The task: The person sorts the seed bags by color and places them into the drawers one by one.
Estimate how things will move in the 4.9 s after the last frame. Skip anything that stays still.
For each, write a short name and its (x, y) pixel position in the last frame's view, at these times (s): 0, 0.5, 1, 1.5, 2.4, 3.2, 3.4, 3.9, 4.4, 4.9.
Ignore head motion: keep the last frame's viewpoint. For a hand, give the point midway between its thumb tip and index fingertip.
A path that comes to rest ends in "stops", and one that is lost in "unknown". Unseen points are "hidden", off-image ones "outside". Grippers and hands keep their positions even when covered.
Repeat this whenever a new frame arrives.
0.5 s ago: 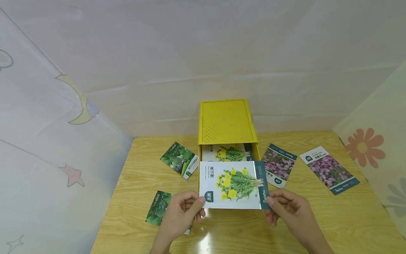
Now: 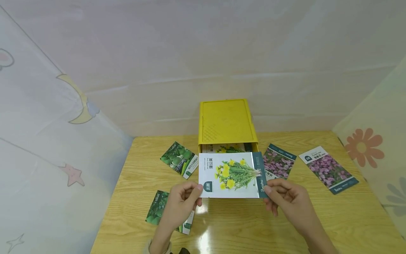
yellow dandelion seed packet: (232, 175) (232, 167) (230, 162) (230, 162) (229, 156) (228, 153) (228, 152) (227, 152) (229, 157) (229, 157)
left hand: (207, 194) (206, 185) (205, 180) (203, 179) (203, 170) (207, 165) stops
right hand: (271, 190) (269, 180) (266, 173) (266, 172) (263, 163) (261, 159) (260, 157) (259, 156) (262, 157) (259, 169)

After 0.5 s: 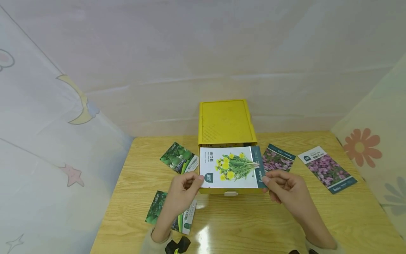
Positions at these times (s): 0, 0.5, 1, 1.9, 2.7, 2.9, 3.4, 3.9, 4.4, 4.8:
yellow dandelion seed packet: (232, 167) (229, 162) (230, 162) (228, 156) (228, 153) (228, 152) (227, 152) (228, 157) stops
left hand: (206, 184) (205, 179) (202, 179) (203, 170) (207, 165) (206, 165) (205, 163) (205, 165) (205, 163) (206, 158)
right hand: (269, 180) (265, 173) (265, 172) (262, 162) (260, 159) (259, 156) (258, 156) (261, 156) (258, 168) (260, 177)

